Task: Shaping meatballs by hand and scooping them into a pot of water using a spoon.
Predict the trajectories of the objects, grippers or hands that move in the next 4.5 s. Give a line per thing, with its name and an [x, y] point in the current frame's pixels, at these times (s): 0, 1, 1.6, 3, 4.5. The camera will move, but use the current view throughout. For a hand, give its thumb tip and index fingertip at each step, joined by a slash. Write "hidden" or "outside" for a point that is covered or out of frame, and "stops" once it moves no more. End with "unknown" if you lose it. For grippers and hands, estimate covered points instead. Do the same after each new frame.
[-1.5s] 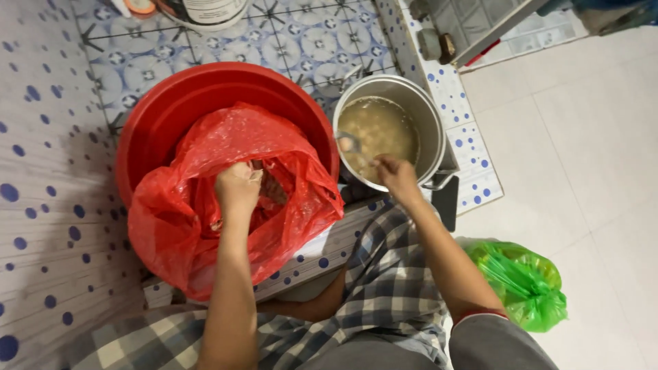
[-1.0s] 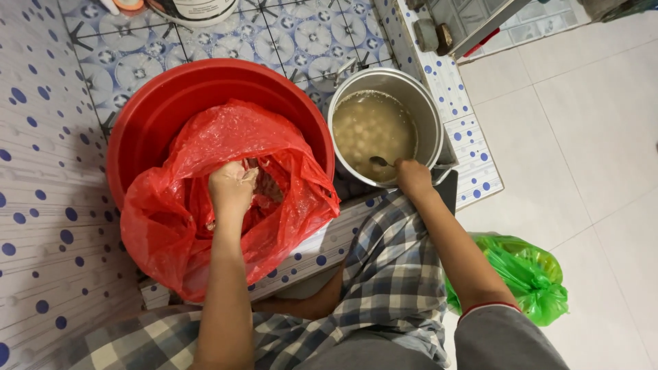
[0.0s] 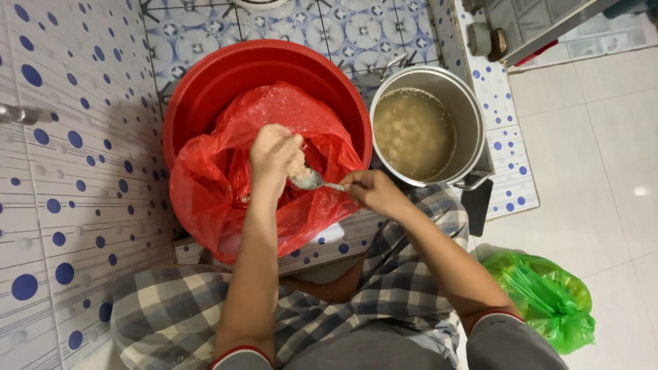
metal spoon: [319, 183] [359, 173] [363, 159] stops
pale raw meatball: hidden [283, 151] [296, 152] [287, 152] [286, 154]
left hand: [301, 135]/[291, 131] [306, 150]/[294, 155] [321, 153]/[316, 150] [305, 147]/[302, 148] [313, 152]/[301, 164]
right hand: [347, 188]/[341, 192] [379, 189]/[375, 186] [377, 177]/[374, 174] stops

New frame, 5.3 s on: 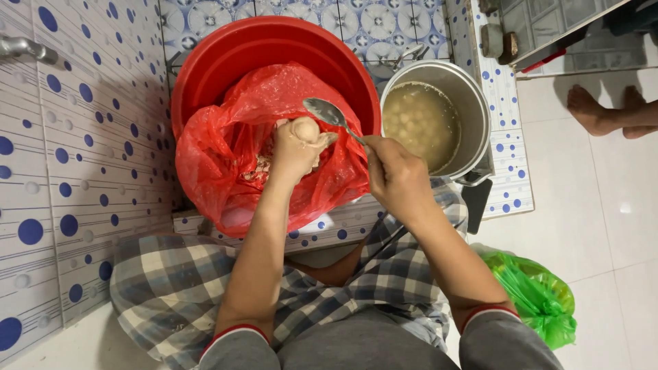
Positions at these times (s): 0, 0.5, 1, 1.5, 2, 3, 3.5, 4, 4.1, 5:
metal spoon: [338, 121] [335, 144] [392, 139] [424, 157] [422, 161] [342, 171] [356, 163] [386, 153] [391, 150] [391, 148]
pale raw meatball: [305, 129] [312, 136] [380, 130] hidden hidden hidden hidden hidden hidden hidden
pale raw meatball: hidden hidden hidden hidden hidden hidden hidden [260, 137] [261, 136] [293, 141]
left hand: [332, 135]/[320, 136] [317, 140]/[319, 140] [312, 146]/[308, 146] [313, 146]/[307, 147] [314, 144]/[307, 145] [329, 144]/[334, 131] [283, 117]/[279, 120] [289, 132]/[279, 142] [266, 123]/[271, 136] [303, 128]/[307, 142]
right hand: [368, 147]/[360, 140] [357, 161]/[349, 155] [410, 157]/[406, 158] [437, 166]/[434, 164] [439, 165]/[433, 164] [360, 175]/[354, 180] [376, 178]/[371, 173] [398, 171]/[394, 169] [400, 168]/[396, 165] [400, 166]/[395, 164]

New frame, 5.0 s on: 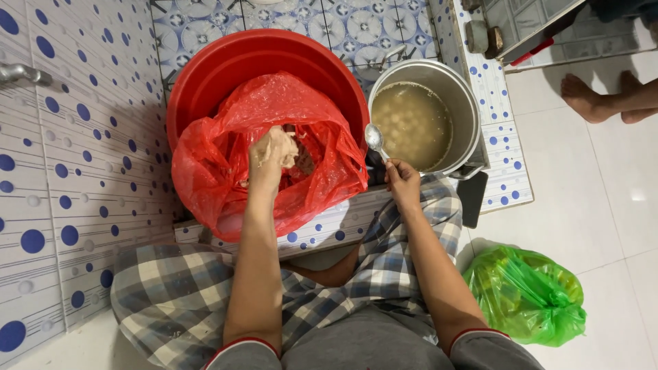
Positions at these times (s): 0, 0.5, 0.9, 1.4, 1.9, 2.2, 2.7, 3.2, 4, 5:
metal spoon: [378, 147] [377, 147] [377, 147] [378, 146] [367, 134] [323, 133] [308, 153] [374, 141] [346, 151] [310, 179]
pale raw meatball: [278, 144] [281, 148] [285, 145] [282, 147] [290, 145] [289, 144] [294, 149] [364, 135] hidden hidden
left hand: [286, 131]/[292, 145] [307, 146]/[297, 155] [303, 136]/[304, 145] [309, 149]/[299, 152] [320, 146]/[306, 134] [317, 150]/[305, 153] [305, 153]/[303, 152] [297, 161]/[294, 160] [300, 141]/[284, 151] [283, 135]/[276, 151]
right hand: [389, 164]/[384, 162] [388, 164]/[383, 162] [388, 164]/[383, 162] [388, 164]/[383, 162] [384, 155]/[380, 150] [351, 153]/[343, 149] [333, 168]/[325, 164] [391, 155]/[389, 153] [369, 171]/[361, 162] [328, 202]/[320, 192]

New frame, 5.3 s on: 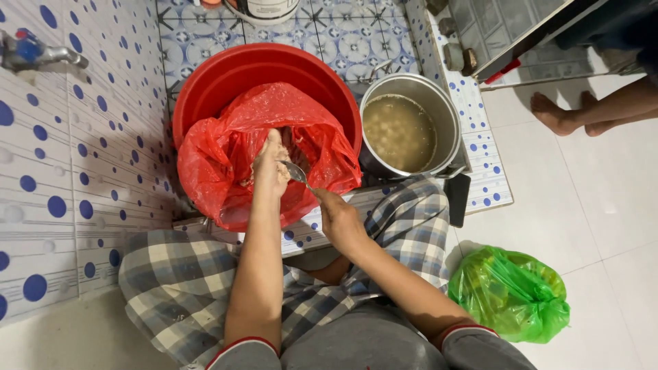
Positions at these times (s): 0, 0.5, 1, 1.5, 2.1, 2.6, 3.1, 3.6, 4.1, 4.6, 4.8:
metal spoon: [302, 179] [319, 164] [311, 191] [304, 179] [316, 152] [307, 185] [306, 164] [315, 189] [320, 174] [358, 147] [361, 153]
pale raw meatball: [281, 166] [286, 167] [285, 175] [282, 166] [290, 161] [288, 166] [294, 168] [298, 180] [307, 186] [250, 164] [245, 151]
left hand: [273, 127]/[276, 147] [272, 123]/[282, 150] [259, 132]/[268, 158] [265, 143]/[274, 153] [268, 137]/[292, 136] [253, 138]/[293, 128] [257, 140]/[302, 132] [258, 145]/[295, 138] [295, 140]/[314, 159] [243, 137]/[238, 137] [268, 140]/[257, 147]
right hand: [322, 202]/[313, 190] [350, 191]/[335, 181] [330, 212]/[322, 203] [324, 209]/[314, 194] [343, 178]/[331, 163] [329, 212]/[315, 196] [330, 187]/[317, 173] [337, 198]/[329, 190] [349, 183]/[337, 176] [377, 169]/[369, 158] [377, 172]/[373, 163]

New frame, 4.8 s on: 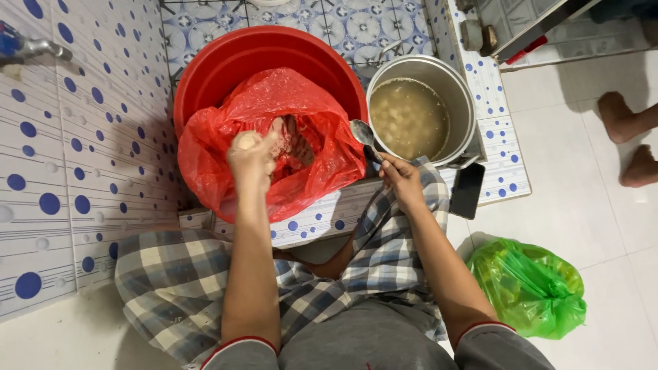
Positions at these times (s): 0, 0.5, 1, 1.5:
pale raw meatball: [247, 142] [292, 148] [289, 150] [295, 150]
left hand: [270, 130]/[259, 137] [299, 136]/[304, 144] [317, 149]/[302, 156] [316, 151]/[311, 145]

